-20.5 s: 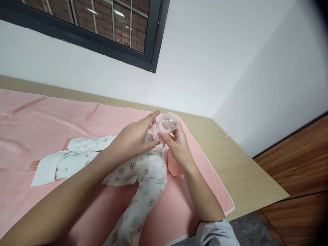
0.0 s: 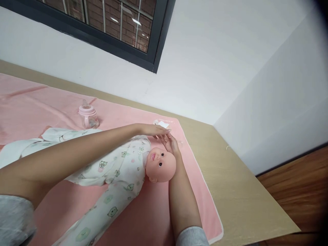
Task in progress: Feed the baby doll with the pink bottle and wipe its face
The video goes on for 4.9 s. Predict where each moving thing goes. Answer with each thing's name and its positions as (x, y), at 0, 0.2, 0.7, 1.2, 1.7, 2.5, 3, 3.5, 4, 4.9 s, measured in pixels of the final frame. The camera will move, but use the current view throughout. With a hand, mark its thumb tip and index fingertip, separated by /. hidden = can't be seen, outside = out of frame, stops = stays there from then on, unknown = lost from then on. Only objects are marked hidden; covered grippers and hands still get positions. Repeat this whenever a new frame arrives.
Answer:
white wipe: (163, 125) (162, 130) (156, 133) (152, 134) (152, 140) (148, 133) (149, 160) (150, 165) (150, 163) (154, 154)
left hand: (171, 134)/(170, 140) (162, 127)/(162, 127) (149, 134)/(152, 125) (141, 134)/(148, 123) (143, 141)/(144, 139) (142, 128)/(142, 127) (147, 154)/(146, 156) (146, 158)/(148, 162) (146, 155)/(146, 160) (143, 151)/(154, 152)
right hand: (166, 133)/(164, 132) (169, 132)/(167, 133) (157, 133)/(163, 135) (150, 133)/(152, 129) (149, 128)/(153, 122) (162, 124)/(168, 116) (163, 140)/(166, 136) (167, 138)/(168, 137) (168, 137)/(168, 137) (169, 137)/(168, 137)

